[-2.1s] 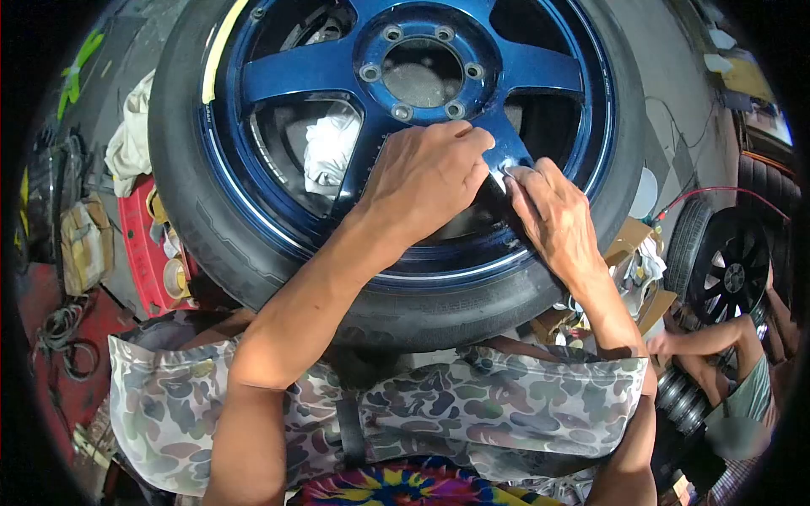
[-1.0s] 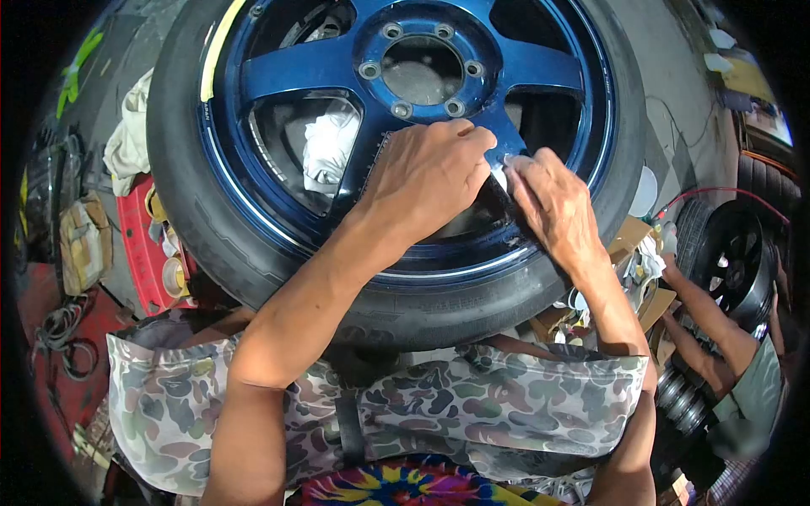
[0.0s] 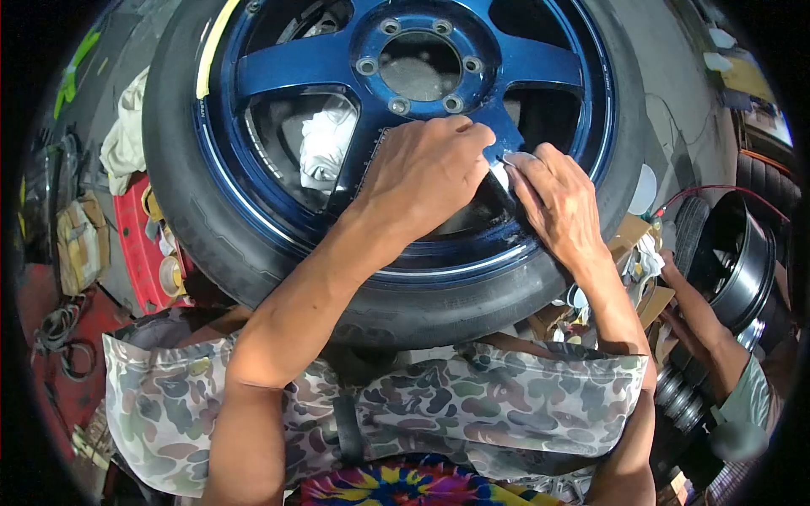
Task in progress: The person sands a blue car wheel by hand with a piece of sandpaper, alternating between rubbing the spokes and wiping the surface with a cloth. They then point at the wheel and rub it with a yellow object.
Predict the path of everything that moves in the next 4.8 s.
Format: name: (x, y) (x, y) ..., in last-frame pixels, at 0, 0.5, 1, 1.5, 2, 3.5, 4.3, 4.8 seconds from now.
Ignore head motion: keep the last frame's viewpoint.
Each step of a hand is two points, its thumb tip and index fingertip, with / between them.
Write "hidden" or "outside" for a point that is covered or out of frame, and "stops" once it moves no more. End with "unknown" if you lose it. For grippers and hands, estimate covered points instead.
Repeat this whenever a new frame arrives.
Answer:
folded purple-white sandpaper: (516, 159) (513, 163) (513, 165) (516, 164) (515, 161) (516, 161) (565, 194) (565, 194)
left hand: (474, 148)/(482, 136) (469, 147)/(479, 135) (467, 146)/(476, 135) (470, 149)/(479, 136) (479, 153)/(480, 139) (478, 156)/(489, 144) (471, 209)/(513, 160) (466, 205)/(506, 165)
right hand: (514, 174)/(517, 161) (515, 178)/(516, 164) (514, 180)/(517, 168) (517, 177)/(515, 163) (514, 180)/(513, 161) (514, 182)/(517, 167) (554, 193)/(559, 175) (556, 190)/(561, 174)

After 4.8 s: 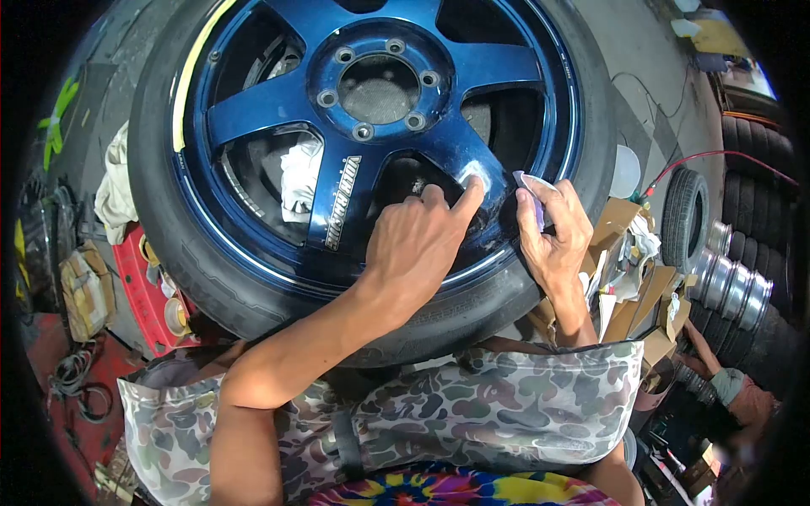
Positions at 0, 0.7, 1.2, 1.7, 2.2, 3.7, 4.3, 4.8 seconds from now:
folded purple-white sandpaper: (533, 192) (528, 193) (523, 193) (484, 180) (477, 180) (476, 166) stops
left hand: (436, 219)/(469, 174) (428, 223)/(470, 168) (434, 222)/(469, 169) (439, 223)/(435, 212) (470, 205)/(461, 209) stops
right hand: (524, 190)/(526, 173) (518, 192)/(521, 176) (513, 195)/(515, 177) (479, 194)/(478, 173) (475, 194)/(479, 179) (480, 185)/(482, 172) stops

